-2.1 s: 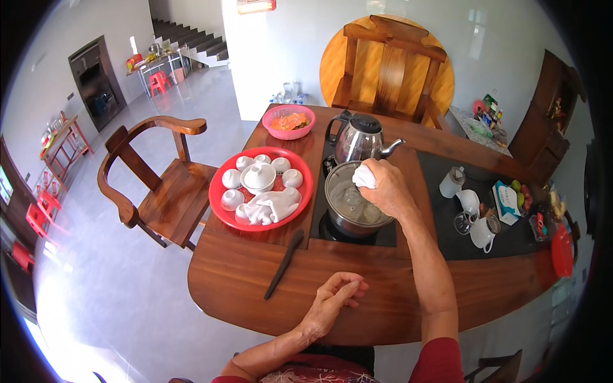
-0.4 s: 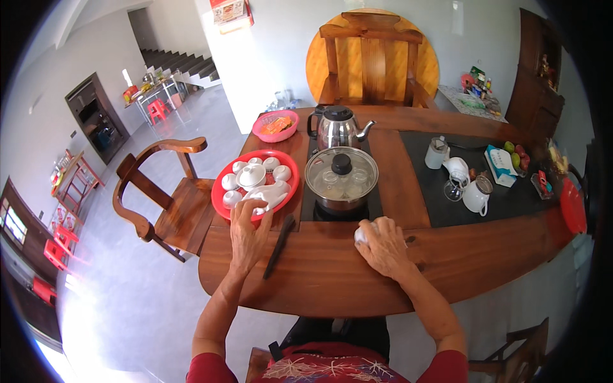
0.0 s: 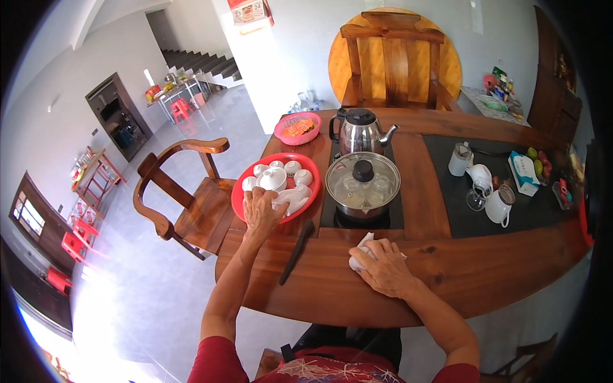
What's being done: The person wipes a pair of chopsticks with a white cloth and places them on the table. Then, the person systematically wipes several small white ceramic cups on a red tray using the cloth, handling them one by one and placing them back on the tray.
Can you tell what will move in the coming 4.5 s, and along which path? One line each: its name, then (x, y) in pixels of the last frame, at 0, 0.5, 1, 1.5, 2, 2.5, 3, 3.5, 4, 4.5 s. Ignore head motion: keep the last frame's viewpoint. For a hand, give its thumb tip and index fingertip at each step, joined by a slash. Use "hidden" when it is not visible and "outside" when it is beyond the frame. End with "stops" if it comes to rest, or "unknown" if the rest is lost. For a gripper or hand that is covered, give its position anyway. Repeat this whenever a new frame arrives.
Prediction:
white wiping cloth: (362, 253) (362, 252) (389, 261) (369, 245) (367, 256) (344, 239) (351, 254) (356, 252) (346, 273) (354, 287)
white covering cloth: (290, 199) (274, 187) (443, 215) (463, 224) (450, 224) (450, 224) (450, 224) (450, 224) (450, 224) (444, 215)
dark chopstick-like tongs: (297, 252) (297, 252) (297, 252) (297, 252) (300, 243) (337, 263) (337, 233) (345, 232) (330, 238) (342, 242)
left hand: (284, 207)/(274, 195) (270, 198)/(264, 191) (427, 223)/(434, 211) (454, 234)/(458, 212) (304, 252)/(292, 245) (340, 270)/(338, 264) (338, 248)/(339, 248) (342, 250)/(350, 252) (339, 246)/(347, 241) (349, 251)/(355, 254)
right hand: (360, 270)/(354, 253) (361, 267)/(355, 251) (350, 270)/(346, 259) (363, 269)/(361, 249) (366, 268)/(359, 252) (348, 258)/(336, 246) (350, 260)/(350, 243) (355, 253)/(357, 235) (348, 275)/(340, 259) (447, 229)/(447, 219)

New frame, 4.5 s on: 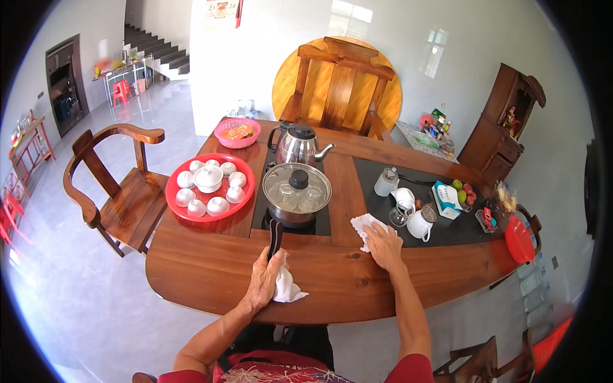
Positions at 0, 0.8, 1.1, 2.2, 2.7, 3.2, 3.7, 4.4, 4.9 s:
white wiping cloth: (286, 285) (285, 267) (284, 267) (266, 267) (294, 287) stops
white covering cloth: (367, 228) (436, 244) stops
dark chopstick-like tongs: (275, 242) (259, 239) (259, 235) (244, 235) (283, 247) (361, 198) (362, 178) (364, 171) (331, 174)
left hand: (280, 252)/(285, 256) (278, 256)/(277, 241) (267, 247)/(275, 244) (244, 241)/(264, 237) (281, 260)/(284, 253) (283, 257)/(265, 229) (280, 190)/(264, 168) (303, 180)/(295, 168) (304, 182)/(294, 170)
right hand: (369, 240)/(369, 232) (447, 244)/(455, 237) (360, 256)/(364, 238) (274, 268)/(264, 254) (293, 262)/(289, 236) (378, 192)/(372, 192) (375, 171)/(372, 177) (382, 165)/(378, 172) (337, 159)/(341, 167)

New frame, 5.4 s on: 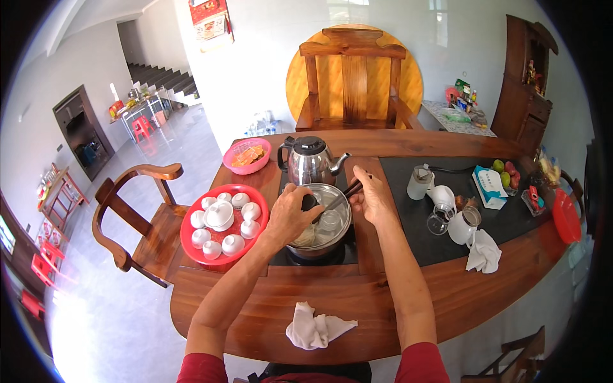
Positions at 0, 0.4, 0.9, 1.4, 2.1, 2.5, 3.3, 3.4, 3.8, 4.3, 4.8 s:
white wiping cloth: (316, 328) (316, 328) (316, 328) (316, 328) (316, 328) (303, 317) (342, 298) (345, 299) (361, 284) (356, 304) (356, 304)
round red tray: (224, 224) (224, 224) (224, 224) (224, 224) (230, 221) (231, 226) (250, 297) (259, 304) (283, 309) stops
white lidded tea bowl: (219, 215) (219, 215) (219, 215) (219, 215) (219, 215) (219, 221) (235, 292) (244, 299) (274, 305) (268, 304) (382, 233)
small white cup: (198, 219) (198, 219) (198, 219) (198, 219) (198, 219) (198, 224) (210, 280) (218, 285) (245, 286) (246, 286) (252, 286)
small white cup: (209, 203) (209, 203) (209, 203) (209, 203) (209, 203) (208, 208) (228, 263) (237, 268) (268, 271) (270, 269) (276, 271)
small white cup: (224, 197) (224, 197) (224, 197) (224, 197) (224, 197) (223, 203) (249, 264) (259, 270) (292, 274) (293, 271) (298, 275)
small white cup: (240, 200) (240, 200) (240, 200) (240, 200) (240, 200) (240, 205) (266, 276) (276, 284) (308, 293) (311, 291) (315, 294)
small white cup: (251, 211) (251, 211) (251, 211) (251, 211) (251, 211) (250, 216) (276, 299) (285, 308) (314, 318) (322, 312) (321, 319)
small white cup: (249, 229) (249, 229) (249, 229) (249, 229) (249, 229) (250, 234) (269, 323) (277, 331) (302, 340) stops
small white cup: (233, 244) (233, 244) (233, 244) (233, 244) (233, 244) (234, 249) (244, 332) (251, 339) (273, 346) stops
small white cup: (212, 249) (212, 249) (212, 249) (212, 249) (212, 249) (213, 254) (216, 328) (222, 333) (242, 336) stops
small white cup: (201, 238) (201, 238) (201, 238) (201, 238) (201, 238) (200, 242) (208, 305) (214, 309) (237, 311) (239, 311) (242, 310)
left hand: (321, 209)/(309, 196) (322, 209)/(309, 195) (321, 210)/(308, 196) (320, 210)/(308, 194) (200, 245)/(183, 243) (203, 253)/(193, 246) (205, 323)/(197, 303) (211, 329)/(203, 306) (230, 330)/(221, 305) stops
right hand: (355, 169)/(357, 181) (357, 183)/(358, 178) (355, 174)/(357, 176) (355, 173)/(361, 167) (328, 310)/(324, 290) (304, 334)/(289, 316) (344, 295)/(339, 279) (348, 295)/(343, 279) (362, 288)/(364, 268) (264, 321)/(255, 287) (375, 248)/(380, 215)

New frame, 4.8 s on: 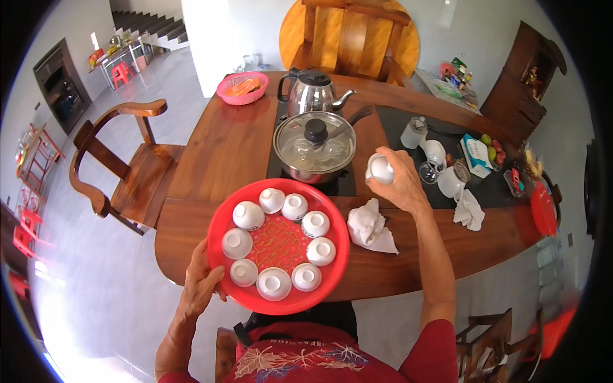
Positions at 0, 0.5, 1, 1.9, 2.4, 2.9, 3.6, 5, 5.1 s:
small white cup: (321, 251) (320, 252) (319, 253) (314, 220) (315, 222) (315, 222) (315, 222) hidden hidden
small white cup: (306, 277) (305, 277) (305, 277) (305, 277) (306, 276) (281, 264) (313, 220) stops
small white cup: (274, 283) (273, 283) (272, 284) (279, 277) (248, 209) stops
small white cup: (237, 243) (237, 241) (236, 244) (236, 244) (236, 244) (236, 244) (240, 242) (283, 237) (284, 239)
left hand: (222, 269)/(211, 237) (223, 263)/(212, 238) (272, 298)/(269, 264) (280, 288)/(278, 265) (257, 225)/(243, 197) (251, 212)/(242, 191) (243, 252)/(243, 226) (260, 215)/(293, 221) (260, 219)/(296, 225)
right hand: (373, 183)/(380, 151) (370, 177)/(380, 149) (326, 267)/(317, 243) (317, 234)/(314, 207) (313, 287)/(310, 263) (288, 274)/(288, 252) (316, 225)/(320, 202) (367, 233)/(370, 217) (359, 232)/(363, 215)

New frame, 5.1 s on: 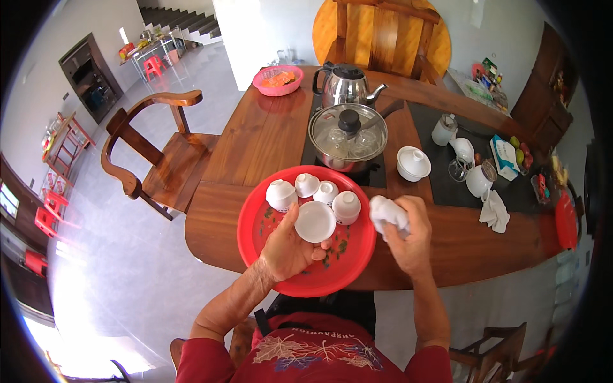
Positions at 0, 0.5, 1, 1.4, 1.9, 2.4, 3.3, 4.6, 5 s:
white wiping cloth: (388, 214) (325, 230) (327, 231) (326, 265) (323, 289) (314, 251) (311, 240) (298, 245) (304, 251)
left hand: (293, 201)/(327, 210) (303, 220)/(325, 209) (299, 228)/(319, 210) (288, 219)/(322, 211) (288, 218)/(319, 213) (292, 221)/(314, 212) (320, 233)/(329, 233) (302, 233)/(312, 224) (298, 229)/(305, 226)
right hand: (387, 222)/(393, 205) (333, 240)/(331, 213) (326, 234)/(321, 224) (330, 263)/(326, 238) (334, 278)/(321, 261) (321, 254)/(315, 238) (327, 230)/(326, 206) (314, 245)/(316, 229) (320, 248)/(317, 235)

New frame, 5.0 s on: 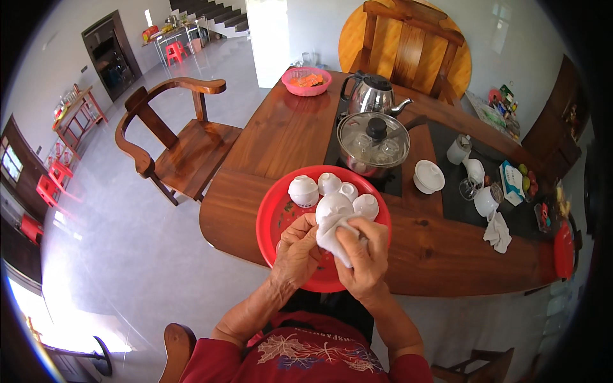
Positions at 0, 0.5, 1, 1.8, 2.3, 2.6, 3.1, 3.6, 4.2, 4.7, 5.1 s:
white wiping cloth: (337, 238) (365, 213) (329, 233) (363, 230) (358, 233) (366, 240) (366, 244) (355, 249) (365, 227) (350, 234) (367, 228)
small white cup: (334, 210) (337, 221) (338, 212) (331, 218) (335, 246) (336, 247) (338, 242) (337, 233) (336, 223) (331, 216) (332, 219)
left hand: (319, 224)/(326, 222) (326, 229)/(333, 228) (324, 228)/(332, 225) (328, 226)/(324, 199) (346, 263)/(340, 206) (351, 267)/(333, 206) (345, 255)/(346, 217) (332, 237)/(341, 225) (318, 221)/(327, 229) (320, 227)/(327, 229) (314, 225)/(327, 223)
right hand: (338, 244)/(340, 229) (360, 217)/(363, 200) (333, 237)/(336, 219) (351, 238)/(360, 215) (348, 239)/(351, 219) (353, 247)/(356, 225) (352, 251)/(362, 226) (348, 261)/(353, 237) (353, 230)/(364, 205) (345, 237)/(355, 210) (360, 227)/(357, 207)

